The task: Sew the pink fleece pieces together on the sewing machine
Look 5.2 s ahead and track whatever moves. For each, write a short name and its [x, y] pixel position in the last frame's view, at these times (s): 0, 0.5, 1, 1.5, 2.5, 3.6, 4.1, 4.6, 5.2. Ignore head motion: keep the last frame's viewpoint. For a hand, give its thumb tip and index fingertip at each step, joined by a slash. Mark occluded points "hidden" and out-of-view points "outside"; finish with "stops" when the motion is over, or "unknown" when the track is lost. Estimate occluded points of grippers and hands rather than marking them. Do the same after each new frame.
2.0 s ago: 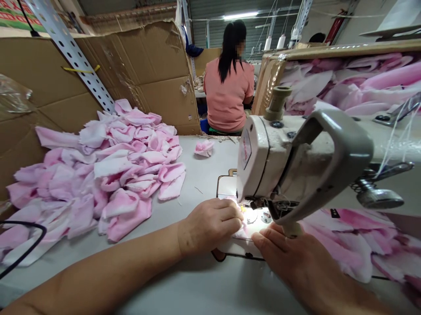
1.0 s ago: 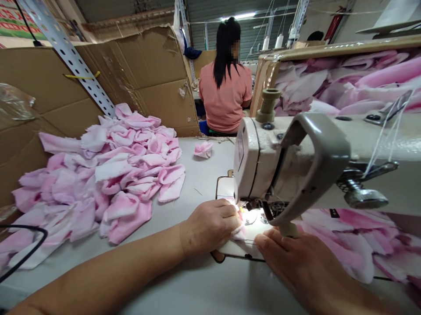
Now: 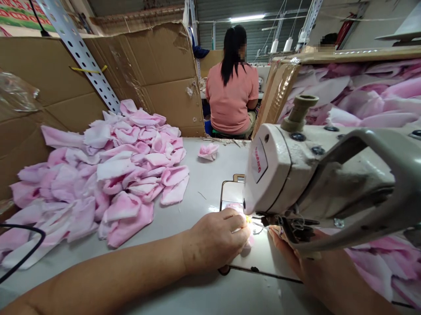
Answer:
bunched pink fleece workpiece: [239, 215] [237, 209] [237, 208] [239, 207] [240, 208] [236, 204] [235, 201] [235, 199] [241, 213]
left hand: [248, 239]/[241, 243] [244, 232]/[250, 232] [230, 228]/[245, 231] [242, 228]/[242, 227] [248, 236]/[247, 239] [253, 261]/[245, 239] [243, 229]/[240, 233] [245, 227]/[244, 227] [248, 233]/[243, 235]

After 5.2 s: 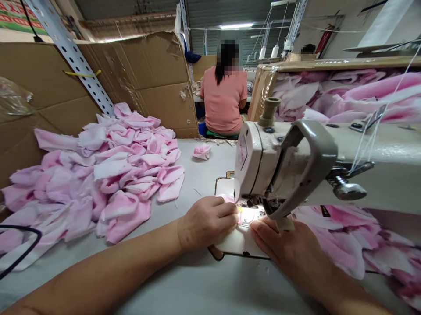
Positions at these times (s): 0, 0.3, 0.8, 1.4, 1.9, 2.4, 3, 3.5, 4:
bunched pink fleece workpiece: [232, 205] [228, 202] [226, 202] [233, 213] [230, 212] [229, 211] [232, 217] [231, 222] [229, 225]
metal tweezers: [247, 229] [249, 229] [250, 228] [251, 222] [243, 226] [246, 217] [257, 225] [244, 235] [232, 245]
left hand: [238, 222]/[234, 224] [238, 222]/[234, 227] [234, 226]/[230, 230] [234, 216]/[232, 222] [228, 216]/[231, 215] [225, 218]/[223, 222] [230, 225]/[229, 225] [243, 235]/[237, 218] [231, 227]/[230, 229]
right hand: [257, 228]/[259, 237] [261, 232]/[259, 239] [266, 229]/[262, 235] [265, 222]/[265, 228] [255, 232]/[256, 237] [258, 222]/[255, 227] [266, 231]/[261, 227] [240, 224]/[234, 216] [246, 234]/[238, 230]

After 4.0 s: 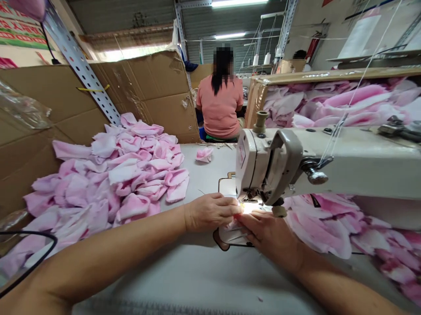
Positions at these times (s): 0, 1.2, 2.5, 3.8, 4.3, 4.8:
bunched pink fleece workpiece: [234, 219] [238, 209] [231, 210] stops
metal tweezers: [237, 237] [242, 244] hidden [264, 254] [262, 252] [266, 243]
left hand: [235, 221]/[234, 222] [236, 223]/[247, 222] [265, 282]/[279, 274] [255, 250]/[245, 235] [252, 249]/[247, 244] [252, 242]/[244, 245]
right hand: [249, 227]/[241, 224] [253, 239]/[250, 237] unknown

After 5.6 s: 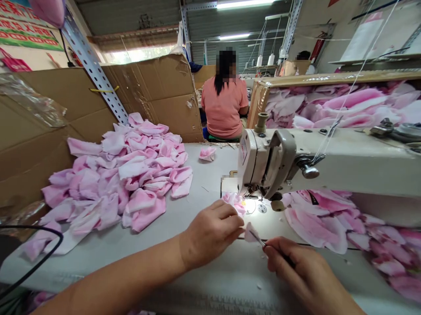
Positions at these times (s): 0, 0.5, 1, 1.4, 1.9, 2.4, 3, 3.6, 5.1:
metal tweezers: [264, 247] [282, 257] [272, 249] [265, 243] [260, 250] [261, 252] [256, 221] [254, 217] hidden
small pale pink fleece piece: [251, 233] [259, 218] [252, 215] [247, 213] hidden hidden hidden hidden hidden
left hand: [246, 230]/[243, 232] [238, 214]/[244, 213] [241, 210]/[240, 210] [242, 213]/[239, 213] [239, 219]/[239, 219] [242, 217]/[243, 221] [241, 216]/[246, 216] [242, 216]/[243, 219] [241, 216]/[236, 226]
right hand: [266, 250]/[269, 268] [260, 229]/[268, 241] unknown

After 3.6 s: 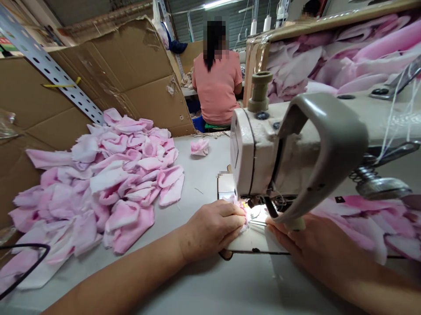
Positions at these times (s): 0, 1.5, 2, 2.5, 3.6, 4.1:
metal tweezers: [259, 225] hidden hidden [261, 214] [259, 215] [258, 215]
left hand: [244, 228]/[245, 231] [243, 230]/[238, 241] [241, 228]/[240, 240] [243, 230]/[239, 241] [242, 231]/[233, 242] [242, 228]/[238, 238]

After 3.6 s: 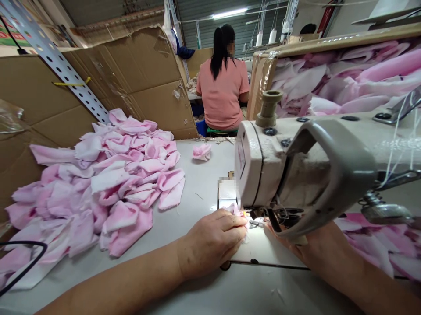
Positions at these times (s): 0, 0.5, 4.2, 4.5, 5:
bunched pink fleece workpiece: [236, 213] [237, 214] [234, 211] [234, 210] [232, 205]
left hand: [242, 240]/[232, 251] [242, 238]/[238, 247] [239, 235]/[242, 237] [237, 232]/[239, 236] [238, 228]/[233, 239]
right hand: [280, 228]/[280, 240] [278, 223]/[272, 222] [285, 232]/[275, 224] [281, 230]/[268, 221] [278, 232]/[262, 224]

